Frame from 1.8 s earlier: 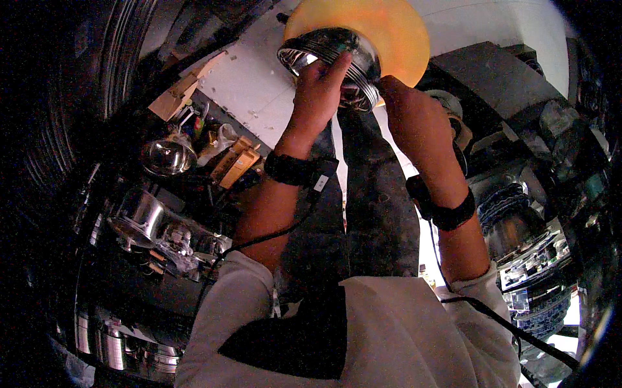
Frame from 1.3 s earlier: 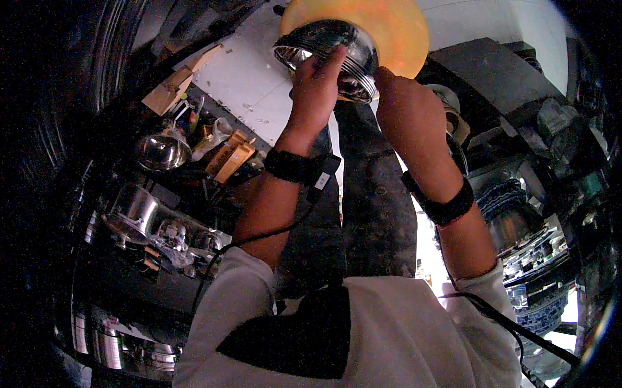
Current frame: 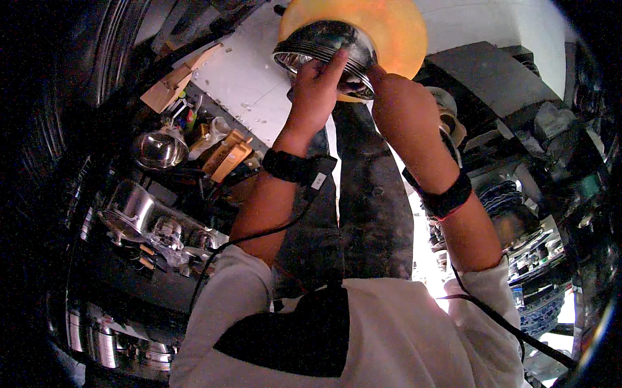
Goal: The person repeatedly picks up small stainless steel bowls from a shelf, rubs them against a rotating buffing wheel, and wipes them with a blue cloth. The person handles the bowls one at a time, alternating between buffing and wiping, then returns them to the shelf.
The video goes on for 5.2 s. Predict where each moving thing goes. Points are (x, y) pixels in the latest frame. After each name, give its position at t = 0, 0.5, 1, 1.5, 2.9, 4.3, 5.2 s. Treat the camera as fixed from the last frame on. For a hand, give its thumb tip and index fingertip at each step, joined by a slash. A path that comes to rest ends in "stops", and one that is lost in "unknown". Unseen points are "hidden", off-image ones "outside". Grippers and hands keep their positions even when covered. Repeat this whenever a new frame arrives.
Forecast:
left hand: (340, 49)/(350, 60) (358, 71)/(355, 83) (351, 53)/(346, 70) (351, 56)/(348, 68) (348, 61)/(345, 66) (343, 54)/(343, 52) (336, 56)/(334, 50)
right hand: (385, 90)/(374, 75) (395, 76)/(389, 70) (385, 83)/(382, 76) (383, 77)/(382, 72) (385, 78)/(381, 69) (370, 72)/(372, 59) (372, 70)/(373, 58)

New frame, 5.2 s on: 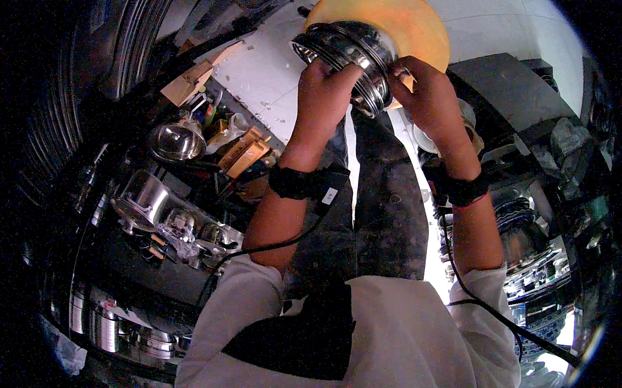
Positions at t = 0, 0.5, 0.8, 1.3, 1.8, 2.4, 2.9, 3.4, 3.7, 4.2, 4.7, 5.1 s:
stack of stainless steel bowls: (346, 62) (347, 61) (351, 59) (350, 59) (352, 61) (354, 62) (354, 62) (354, 62) (354, 63) (359, 59) stops
small utility knife: (401, 76) (410, 72) (410, 73) (402, 75) (402, 74) (394, 86) (395, 89) (395, 87) (400, 84) (408, 79) (398, 88) (402, 86)
left hand: (358, 65)/(356, 58) (347, 69)/(345, 62) (356, 63)/(356, 62) (363, 70)/(357, 72) (370, 70)/(367, 70) (371, 70)/(370, 67) (375, 70)/(372, 68) (380, 68)/(379, 67) (382, 79)/(375, 75) (386, 68)/(381, 67) (390, 66)/(384, 61) (391, 65)/(388, 62)
right hand: (393, 81)/(395, 68) (402, 73)/(407, 64) (399, 79)/(410, 63) (382, 87)/(398, 71) (385, 85)/(398, 75) (402, 98)/(403, 89) (403, 100)/(401, 96) (402, 97)/(403, 96) (403, 108)/(406, 106) (416, 89)/(418, 89) (404, 97)/(407, 99) (410, 95)/(413, 99)

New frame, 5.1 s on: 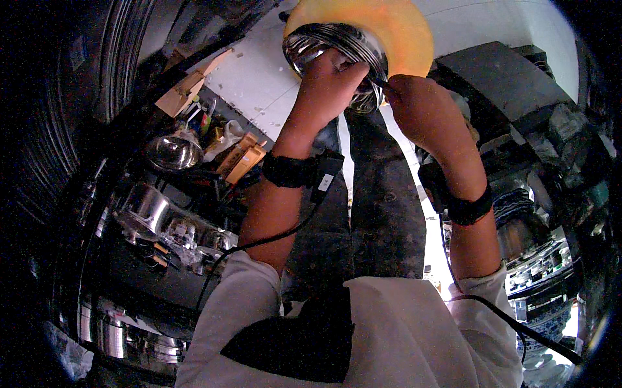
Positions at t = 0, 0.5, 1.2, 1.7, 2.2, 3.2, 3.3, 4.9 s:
stack of stainless steel bowls: (336, 60) (337, 61) (347, 61) (372, 51) (372, 45) hidden hidden hidden
small utility knife: (383, 84) (392, 79) (404, 73) (436, 73) (434, 59) hidden hidden hidden
left hand: (368, 65)/(366, 61) (374, 65)/(368, 62) (378, 64)/(375, 63) (415, 47)/(406, 42) (416, 32)/(401, 27) (246, 271)/(251, 264) (254, 276)/(256, 268) (199, 334)/(198, 345)
right hand: (390, 93)/(395, 96) (392, 96)/(395, 92) (405, 82)/(412, 82) (433, 78)/(432, 88) (420, 62)/(426, 58) (160, 139)/(166, 128) (161, 170)/(165, 160) (144, 156)/(149, 154)

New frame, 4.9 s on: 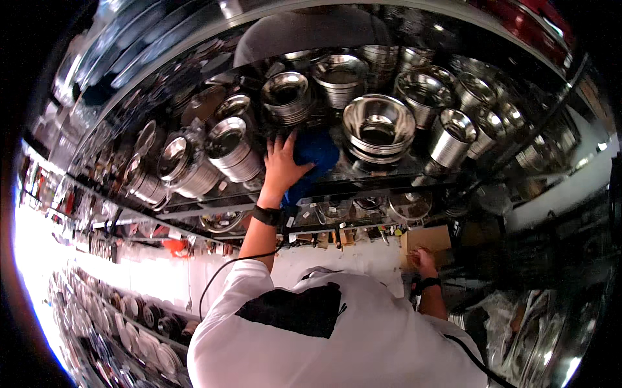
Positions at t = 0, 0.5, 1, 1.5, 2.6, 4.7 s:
stainless steel bowl: hidden hidden hidden (397, 352) (397, 352) (325, 246)
blue cloth: (313, 160) (320, 177) (395, 283) (367, 358) (341, 357) (352, 243)
left hand: (310, 162)/(293, 131) (296, 174)/(292, 149) (361, 288)/(379, 262) (380, 320)/(380, 315) (387, 336)/(394, 331) (291, 253)/(300, 219)
right hand: (418, 249)/(415, 250) (408, 267)/(409, 261) (376, 281)/(386, 268) (373, 366)/(380, 363) (358, 367)/(370, 364) (318, 262)/(312, 246)

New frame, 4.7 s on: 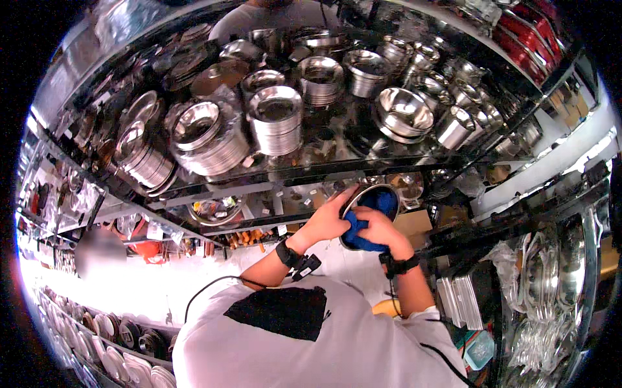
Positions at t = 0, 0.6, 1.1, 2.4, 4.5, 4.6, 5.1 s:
stainless steel bowl: (370, 215) (338, 197) (335, 186) (329, 190) (345, 178) (342, 174) (360, 147)
blue cloth: (370, 221) (334, 213) (388, 174) (353, 222) (345, 214) (339, 216) (415, 210)
left hand: (346, 222)/(354, 187) (300, 197)/(307, 167) (305, 198)/(310, 183) (321, 186)/(325, 178) (313, 184)/(313, 161) (309, 179)/(310, 157) (325, 156)/(322, 142)
right hand: (359, 233)/(352, 219) (336, 216)/(317, 202) (387, 177)/(395, 159) (353, 201)/(354, 181) (338, 212)/(325, 203) (350, 221)/(334, 215) (423, 209)/(440, 184)

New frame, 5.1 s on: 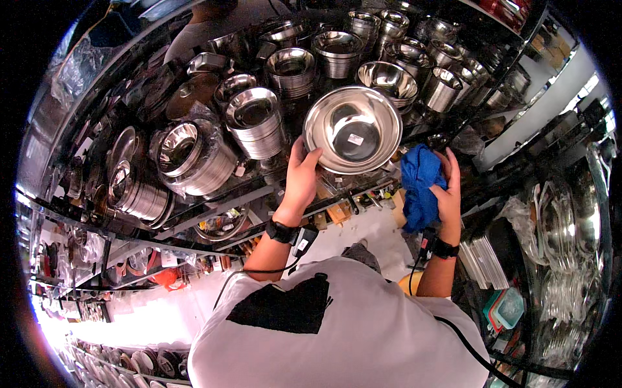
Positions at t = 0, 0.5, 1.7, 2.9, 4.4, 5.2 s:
stainless steel bowl: (352, 130) (381, 76) (385, 81) (386, 84) hidden hidden
blue cloth: (422, 184) (412, 144) (422, 122) (428, 139) (395, 322) (406, 316)
left hand: (318, 148)/(312, 133) (366, 95)/(346, 85) (390, 96)/(361, 78) (368, 97)/(354, 88) (413, 275)/(415, 270) (420, 284)/(422, 280)
right hand: (430, 182)/(442, 152) (426, 143)/(422, 104) (431, 110)/(417, 89) (441, 130)/(426, 108) (400, 323)/(401, 321) (412, 322)/(415, 315)

